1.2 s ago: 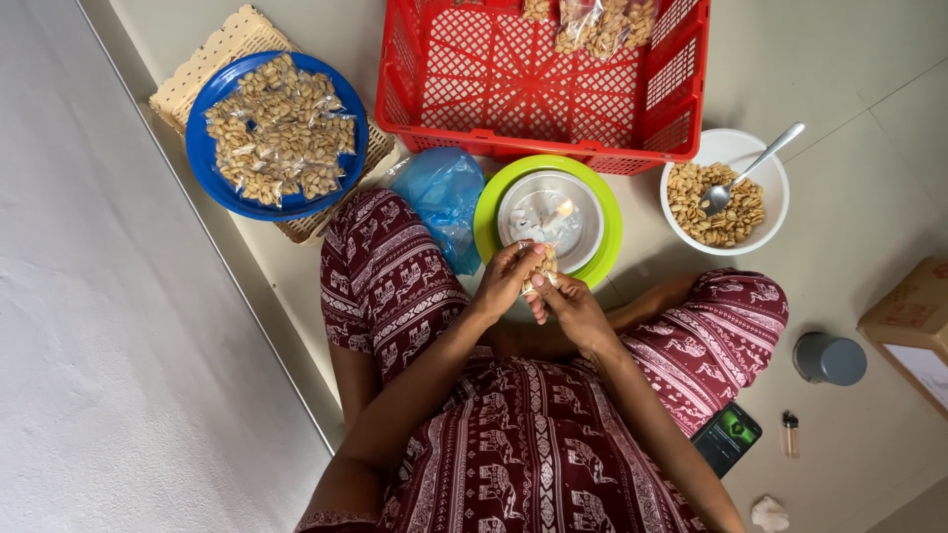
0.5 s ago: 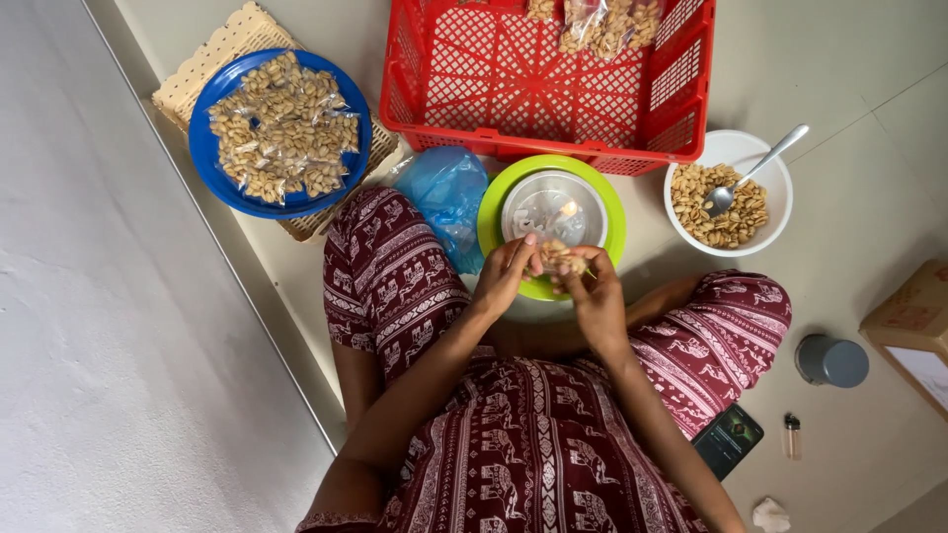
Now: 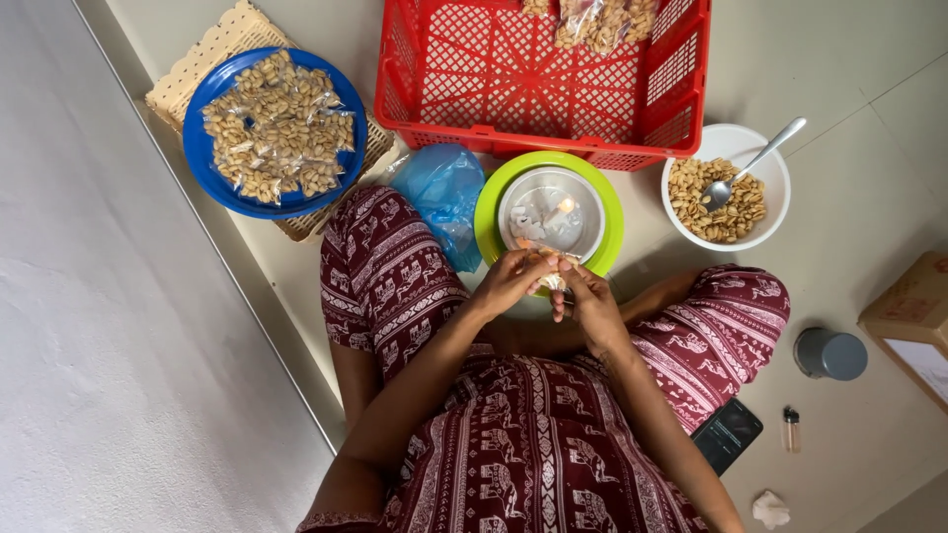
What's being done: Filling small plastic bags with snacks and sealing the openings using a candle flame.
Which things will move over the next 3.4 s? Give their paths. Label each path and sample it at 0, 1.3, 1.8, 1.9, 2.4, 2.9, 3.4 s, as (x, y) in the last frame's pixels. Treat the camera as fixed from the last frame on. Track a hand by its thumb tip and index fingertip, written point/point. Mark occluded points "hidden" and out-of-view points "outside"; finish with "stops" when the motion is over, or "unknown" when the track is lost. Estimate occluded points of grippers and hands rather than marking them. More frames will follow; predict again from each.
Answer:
small clear bag of peanuts: (548, 271) (543, 277) (536, 270) (536, 272) (493, 251) (290, 169) (218, 139)
left hand: (562, 256)/(546, 278) (557, 251)/(552, 281) (544, 246)/(536, 274) (535, 237)/(533, 269) (481, 242)/(490, 243) (282, 178)/(299, 192) (204, 168)/(189, 154)
right hand: (563, 259)/(547, 272) (562, 260)/(542, 289) (556, 262)/(545, 293) (558, 265)/(538, 282) (533, 262)/(515, 282) (515, 289)/(514, 297) (534, 295)/(531, 301)

